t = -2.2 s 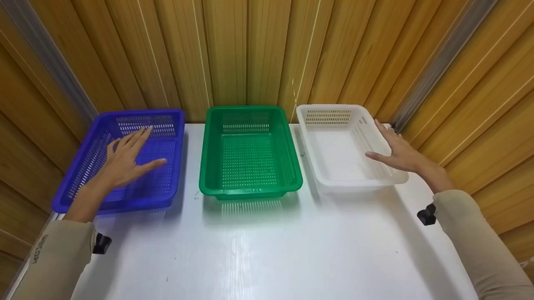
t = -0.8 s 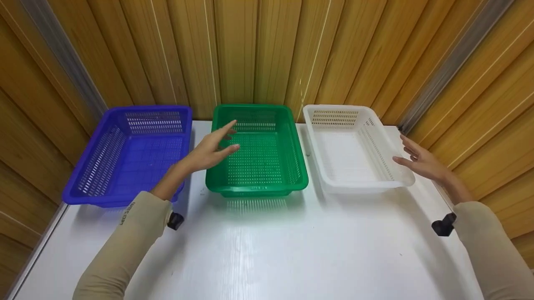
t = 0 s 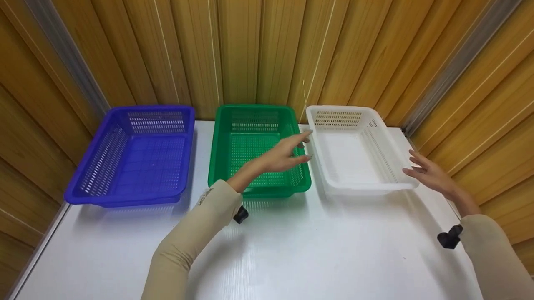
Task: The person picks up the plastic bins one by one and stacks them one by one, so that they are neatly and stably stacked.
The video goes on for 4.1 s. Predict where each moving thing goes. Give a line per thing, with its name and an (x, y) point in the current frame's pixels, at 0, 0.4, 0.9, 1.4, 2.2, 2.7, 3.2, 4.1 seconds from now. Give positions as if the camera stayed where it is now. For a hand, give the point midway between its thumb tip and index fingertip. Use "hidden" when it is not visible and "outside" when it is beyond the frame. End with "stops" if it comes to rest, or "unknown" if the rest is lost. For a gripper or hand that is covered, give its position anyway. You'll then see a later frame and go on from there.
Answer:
white plastic basket: (357, 149) (357, 149) (357, 149) (357, 149) (368, 151) (375, 138) (368, 127) (334, 117)
left hand: (317, 146) (335, 154) (336, 160) (331, 161) (335, 157) (339, 140) (327, 128) (288, 119)
right hand: (411, 162) (409, 167) (409, 171) (408, 172) (418, 174) unknown

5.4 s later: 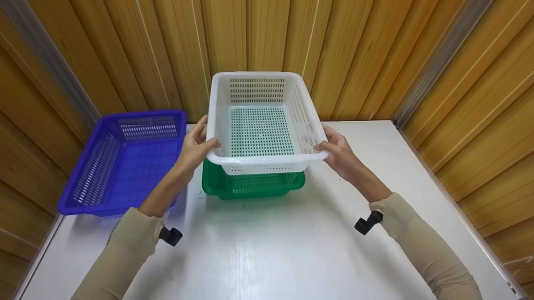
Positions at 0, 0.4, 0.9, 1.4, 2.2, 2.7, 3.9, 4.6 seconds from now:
left hand: (217, 131) (217, 130) (219, 130) (218, 131) (216, 141) stops

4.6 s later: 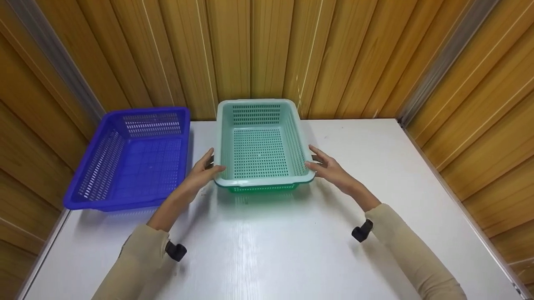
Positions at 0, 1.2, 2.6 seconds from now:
left hand: (221, 159) (144, 163) (92, 191)
right hand: (312, 156) (272, 141) (187, 175)

